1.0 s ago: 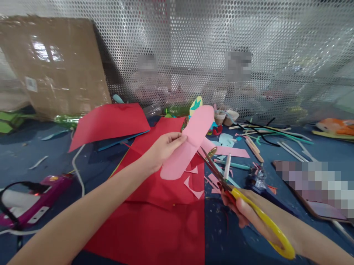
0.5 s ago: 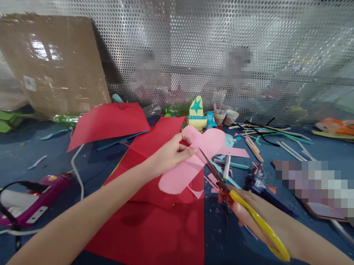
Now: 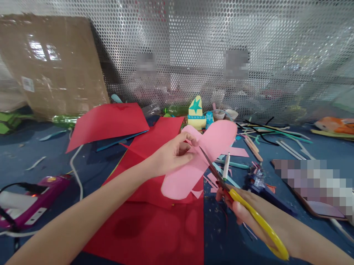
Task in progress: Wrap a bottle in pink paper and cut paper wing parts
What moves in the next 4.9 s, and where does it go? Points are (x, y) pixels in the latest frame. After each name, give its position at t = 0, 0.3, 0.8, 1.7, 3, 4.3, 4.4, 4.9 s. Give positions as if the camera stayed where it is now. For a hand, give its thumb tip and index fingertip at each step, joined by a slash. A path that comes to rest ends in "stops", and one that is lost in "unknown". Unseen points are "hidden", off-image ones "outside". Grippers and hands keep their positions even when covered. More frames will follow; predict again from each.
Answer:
left hand: (197, 155)/(195, 150) (197, 158)/(202, 149) (197, 160)/(202, 150) (196, 163)/(199, 150) (196, 165)/(193, 145) (197, 155)/(195, 160) (197, 155)/(195, 160) (199, 161)/(198, 167)
right hand: (229, 205)/(228, 212) (228, 207)/(226, 213) (228, 208)/(230, 215) (232, 213)/(229, 215) (229, 206)/(236, 217) (233, 206)/(235, 214) (231, 206)/(233, 214) (231, 215)/(211, 190)

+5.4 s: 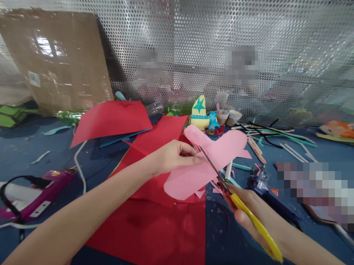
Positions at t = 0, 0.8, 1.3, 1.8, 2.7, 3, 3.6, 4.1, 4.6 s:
scissors with red and yellow handles: (232, 195) (230, 193) (226, 191) (247, 176) (265, 147) (244, 141) (238, 144) stops
rounded pink paper wing: (202, 165) (195, 172) (193, 170) (193, 171) (202, 217) (203, 216) (202, 197) (198, 202) (198, 203)
left hand: (202, 162)/(203, 166) (204, 160)/(202, 166) (202, 162)/(201, 166) (200, 160)/(199, 162) (218, 205)/(213, 213) (218, 202)/(213, 212) (208, 172)/(207, 180) (205, 189)/(208, 190) (210, 177)/(208, 176)
right hand: (236, 216)/(226, 209) (230, 208)/(228, 209) (224, 199)/(227, 206) (237, 179)/(242, 179) (257, 147)/(262, 148) (236, 144)/(236, 140) (230, 153)/(229, 152) (220, 193)/(211, 190) (216, 199)/(212, 191)

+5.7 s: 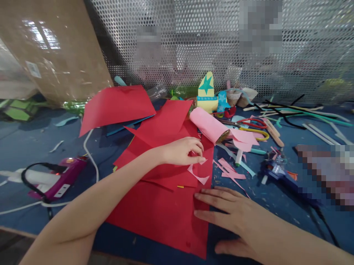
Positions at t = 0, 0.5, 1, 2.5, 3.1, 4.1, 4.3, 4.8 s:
red paper strip: hidden (230, 191) (271, 158) (230, 149) (236, 156) (224, 159) (222, 156) (224, 152)
left hand: (206, 160)/(201, 164) (211, 154)/(204, 162) (198, 113)/(217, 140) unknown
right hand: (216, 257)/(195, 220) (242, 196)/(230, 195) (291, 197)/(271, 189) (280, 125)/(282, 116) (265, 148)/(264, 136) (240, 164)/(238, 154) (234, 166)/(233, 165) (239, 160)/(235, 163)

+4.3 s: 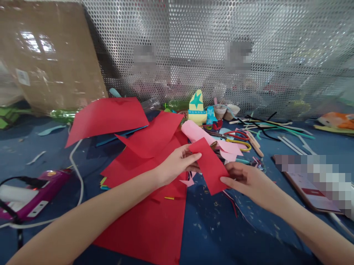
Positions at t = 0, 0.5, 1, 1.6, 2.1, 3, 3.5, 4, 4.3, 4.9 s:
red paper strip: (210, 166) (212, 163) (212, 160) (215, 158) (216, 158) (214, 156) (215, 154) (216, 154) (217, 154) (228, 188)
left hand: (206, 154)/(204, 152) (199, 146)/(198, 146) (197, 147)/(195, 144) (196, 146)/(192, 148) (198, 147)/(195, 149) (201, 152)/(197, 151) (200, 150)/(199, 148) (199, 148)/(197, 150) (198, 145)/(197, 148) (209, 163)/(206, 172)
right hand: (220, 176)/(220, 175) (225, 170)/(222, 173) (230, 164)/(226, 166) (235, 161)/(230, 162) (237, 159)/(232, 159) (233, 161)/(232, 157) (235, 158)/(236, 153) (235, 158)/(237, 155) (234, 158)/(237, 156) (225, 176)/(223, 177)

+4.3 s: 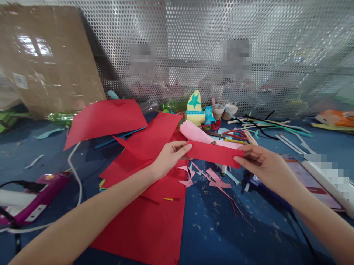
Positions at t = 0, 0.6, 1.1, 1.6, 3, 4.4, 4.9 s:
scissors with red and yellow handles: (233, 138) (233, 138) (233, 138) (233, 138) (234, 136) (229, 180) (229, 179)
red paper strip: (215, 154) (227, 188) (227, 193) (224, 195) (213, 150) (203, 118) (220, 135)
left hand: (196, 146)/(196, 148) (207, 163)/(205, 172) (209, 169)/(203, 172) (206, 172)/(202, 174) (198, 153)/(194, 150) (185, 134)/(178, 131) (195, 147)/(192, 143)
right hand: (232, 158)/(236, 155) (224, 176)/(222, 177) (221, 180)/(221, 184) (222, 183)/(221, 187) (231, 141)/(231, 135) (227, 191)/(226, 200) (225, 192)/(222, 196)

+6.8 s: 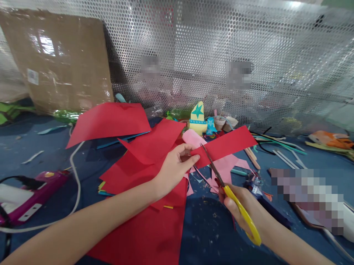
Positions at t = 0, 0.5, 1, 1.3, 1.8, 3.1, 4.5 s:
scissors with red and yellow handles: (226, 189) (224, 188) (220, 203) (211, 203) stops
red paper strip: (222, 147) (203, 157) (178, 145) (195, 153) (237, 145) (213, 235) (218, 237)
left hand: (199, 157)/(197, 153) (202, 161)/(199, 158) (178, 145)/(176, 144) (195, 154)/(189, 153) (202, 170)/(207, 170) (193, 239)/(197, 242) (207, 244)/(206, 249)
right hand: (221, 197)/(225, 206) (217, 194)/(227, 205) (212, 214)/(225, 207) (217, 202)/(211, 191) (233, 148)/(233, 150) (228, 247)/(217, 221) (236, 250)/(228, 257)

